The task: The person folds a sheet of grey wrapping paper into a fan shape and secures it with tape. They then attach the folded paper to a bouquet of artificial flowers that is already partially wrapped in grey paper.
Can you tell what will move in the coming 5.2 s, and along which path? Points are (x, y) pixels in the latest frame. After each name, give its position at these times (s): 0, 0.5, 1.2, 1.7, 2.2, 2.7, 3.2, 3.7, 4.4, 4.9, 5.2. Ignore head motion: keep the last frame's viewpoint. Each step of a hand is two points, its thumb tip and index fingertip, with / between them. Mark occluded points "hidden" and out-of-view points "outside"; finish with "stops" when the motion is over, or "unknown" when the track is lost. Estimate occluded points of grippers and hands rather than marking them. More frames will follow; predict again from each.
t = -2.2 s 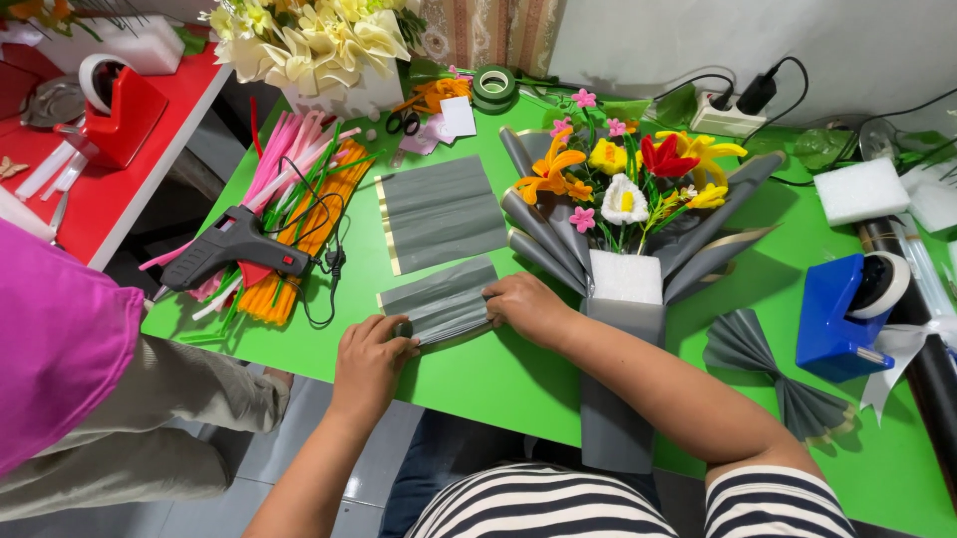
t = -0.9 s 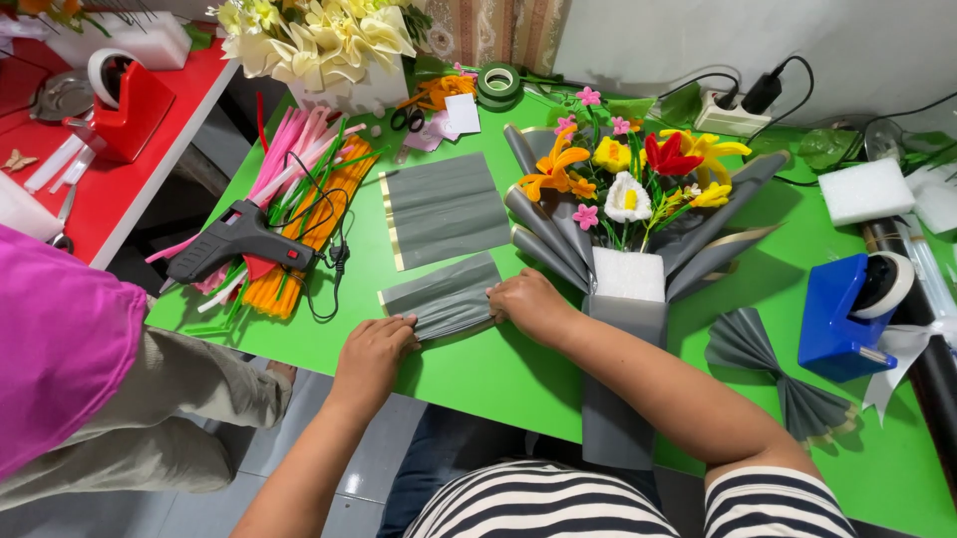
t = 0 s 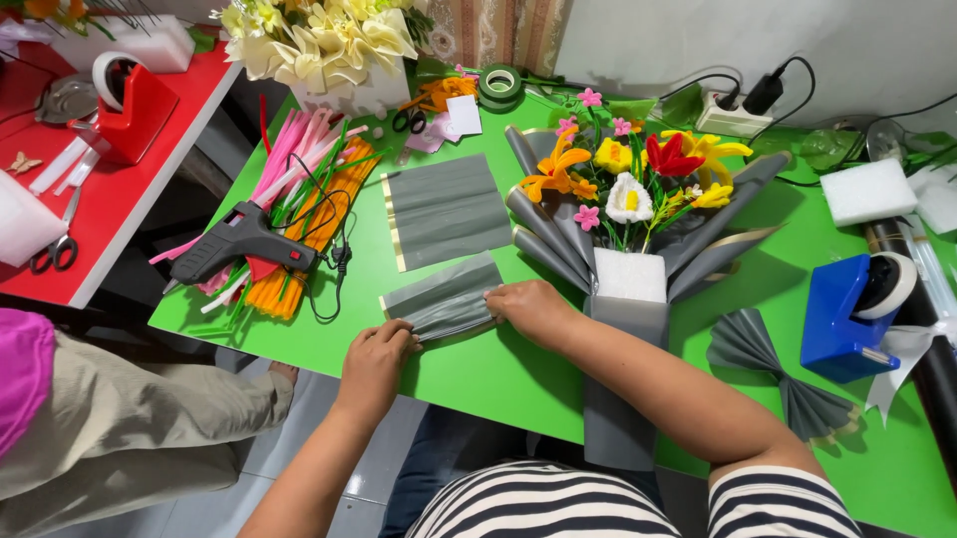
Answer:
grey gold-edged wrapping paper sheet: (444, 300) (446, 301) (448, 304) (450, 308) (453, 310) (451, 309) (453, 311) (454, 315) stops

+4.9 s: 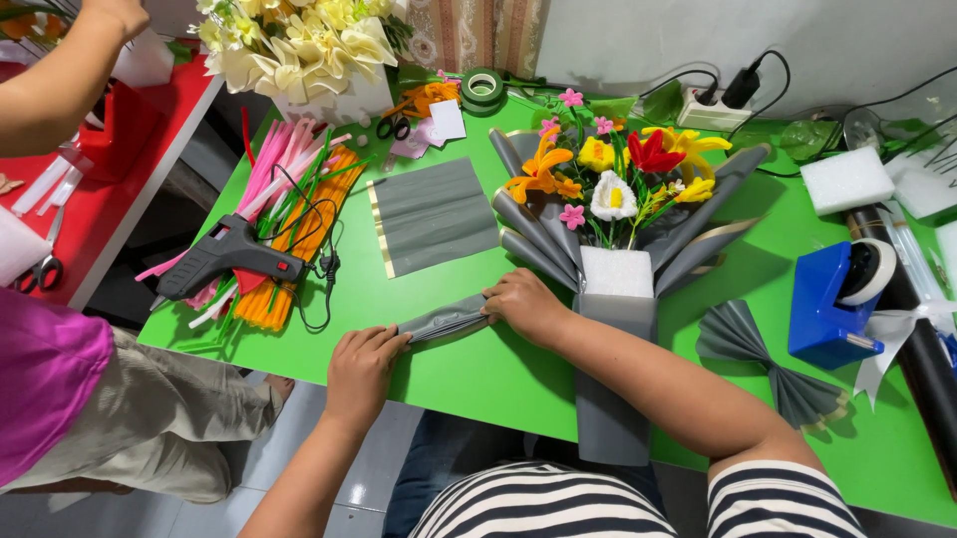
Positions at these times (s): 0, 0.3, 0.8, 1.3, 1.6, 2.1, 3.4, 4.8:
grey gold-edged wrapping paper sheet: (444, 321) (446, 322) (446, 323) (450, 329) (456, 328) (489, 328) (571, 342) (768, 243)
left hand: (405, 344)/(405, 340) (404, 343)/(406, 340) (411, 349)/(407, 343) (405, 352)/(406, 350) (397, 353)/(419, 344) (441, 354)/(445, 353) (525, 351)/(522, 348) (688, 253)/(734, 236)
right hand: (484, 324)/(490, 314) (485, 325)/(493, 315) (481, 321)/(491, 315) (484, 322)/(494, 317) (496, 319)/(501, 314) (535, 307)/(532, 310) (628, 335)/(617, 334) (873, 238)/(832, 238)

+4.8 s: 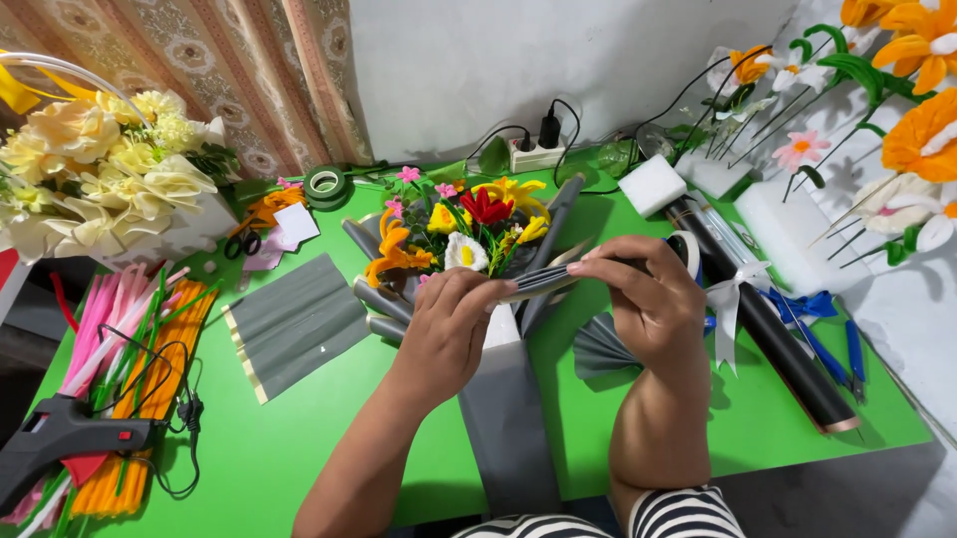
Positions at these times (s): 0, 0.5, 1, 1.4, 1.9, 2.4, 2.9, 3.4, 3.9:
grey gold-edged wrapping paper sheet: (538, 281) (523, 288) (525, 281) (484, 254) (485, 263) (531, 293) (545, 299) (542, 316) (540, 319)
left hand: (487, 305)/(515, 280) (478, 319)/(514, 315) (493, 321)/(526, 311) (464, 295)/(479, 286) (473, 300)/(477, 299) (475, 298)/(466, 285) (499, 335)/(485, 289) (492, 319)/(495, 326) (501, 334)/(490, 324)
right hand: (606, 256)/(576, 265) (593, 251)/(556, 267) (557, 258)/(545, 242) (508, 286)/(575, 188) (480, 308)/(536, 212) (500, 230)/(468, 192) (523, 265)/(483, 246) (540, 310)/(507, 305) (514, 311)/(511, 304)

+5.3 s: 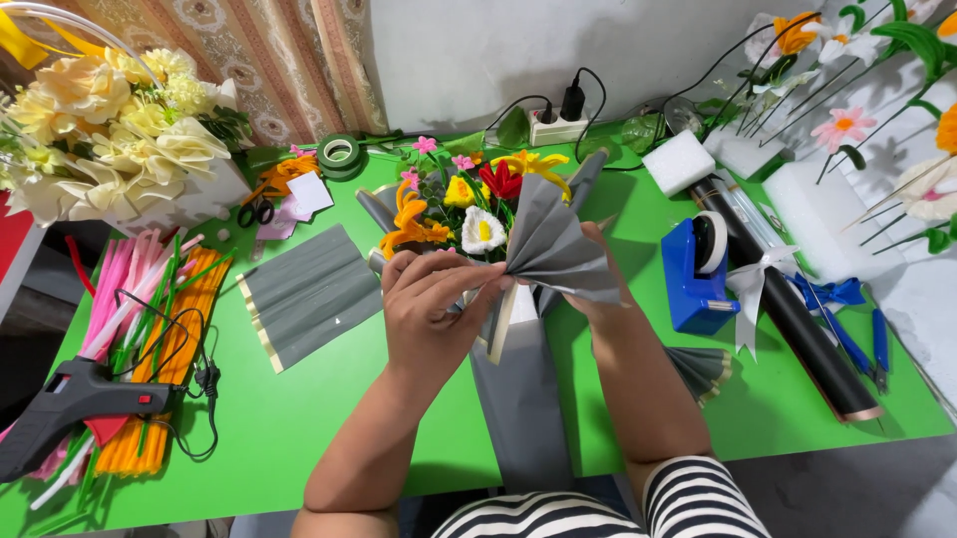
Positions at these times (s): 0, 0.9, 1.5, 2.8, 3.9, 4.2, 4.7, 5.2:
grey gold-edged wrapping paper sheet: (541, 262) (524, 254) (502, 257) (522, 244) (481, 257) (392, 254) (309, 283) (316, 268)
left hand: (498, 274)/(502, 265) (500, 270)/(498, 262) (497, 271)/(491, 263) (487, 258)/(487, 278) (474, 293)/(476, 292) (422, 297)/(418, 291) (359, 333)/(358, 335) (365, 328)/(357, 333)
right hand: (525, 280)/(531, 253) (522, 272)/(535, 247) (507, 280)/(527, 276) (509, 264)/(518, 253) (492, 287)/(501, 280) (808, 288)/(857, 271) (778, 286)/(778, 284) (730, 274)/(738, 270)

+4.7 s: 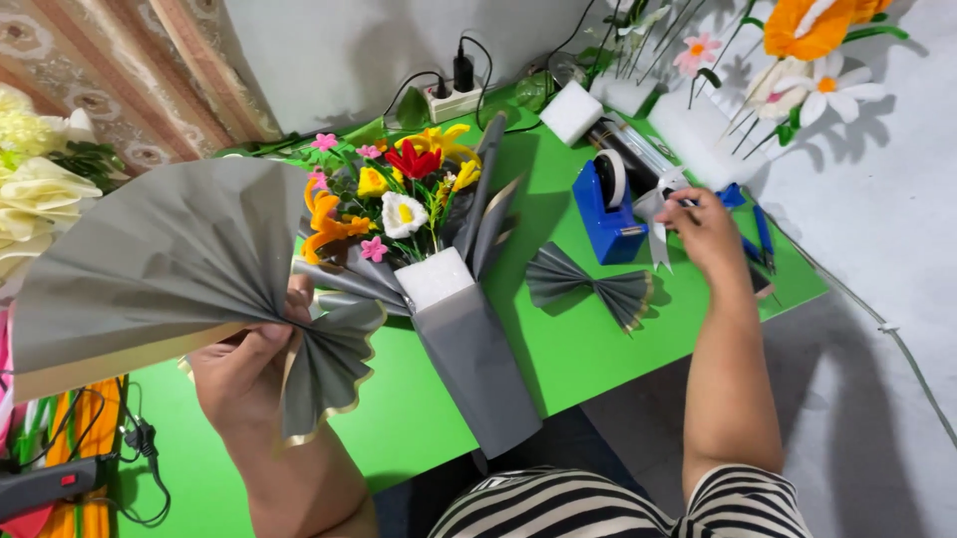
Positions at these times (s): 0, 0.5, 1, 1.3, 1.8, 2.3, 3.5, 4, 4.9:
grey gold-edged wrapping paper sheet: (209, 291) (214, 274) (215, 273) (265, 250) (356, 231) (395, 233) (422, 226) (428, 227) (414, 250)
piece of clear tape: hidden hidden hidden (633, 229) (642, 249) (528, 289) (422, 274) (423, 275) (432, 290)
left hand: (279, 329)/(279, 332) (284, 323)/(277, 331) (277, 322)/(272, 326) (329, 290)/(315, 289) (370, 262)/(366, 255) (391, 278)/(392, 265) (398, 277)/(404, 263) (392, 275)/(406, 268) (406, 300)/(410, 293)
right hand: (669, 202)/(669, 201) (630, 202)/(636, 198) (645, 236)/(654, 227) (631, 234)/(644, 227) (640, 260)/(653, 241) (498, 304)/(543, 291) (432, 271)/(465, 255) (438, 272)/(469, 265) (436, 287)/(477, 272)

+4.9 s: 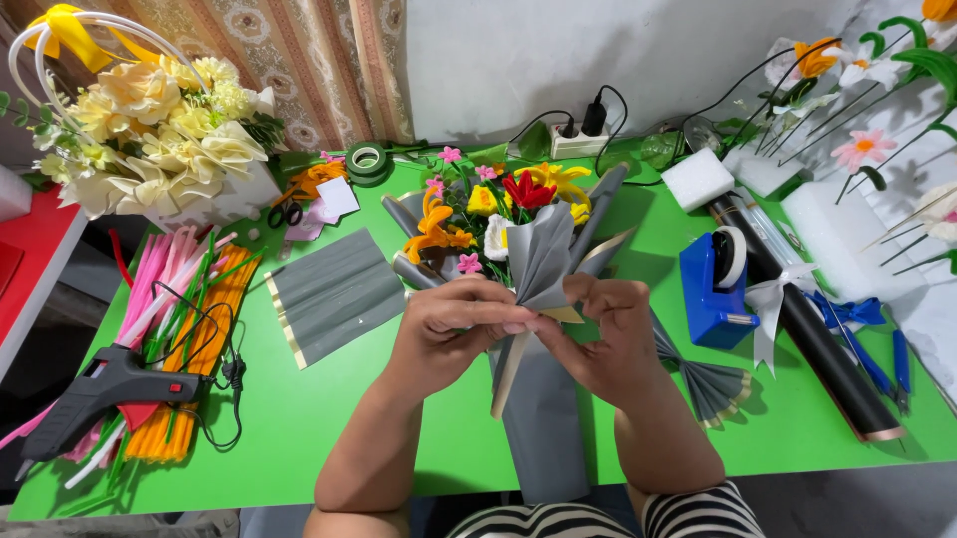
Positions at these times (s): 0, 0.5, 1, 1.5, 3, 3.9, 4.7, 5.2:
grey gold-edged wrapping paper sheet: (538, 276) (490, 307) (491, 309) (495, 331) (513, 275) (507, 287) (511, 316) (509, 314)
piece of clear tape: (538, 318) (546, 326) (543, 327) (534, 342) hidden hidden hidden hidden
left hand: (522, 322)/(532, 318) (488, 321)/(488, 280) (492, 331)/(491, 279) (498, 332)/(499, 324) (507, 313)/(488, 296) (505, 283)/(507, 289) (515, 325)/(512, 327) (496, 305)/(500, 319)
right hand: (542, 316)/(589, 314) (559, 341)/(578, 295) (552, 333)/(562, 321) (533, 327)/(543, 320) (527, 298)/(525, 273) (538, 288)/(536, 284) (537, 319)/(537, 320) (531, 313)/(547, 302)

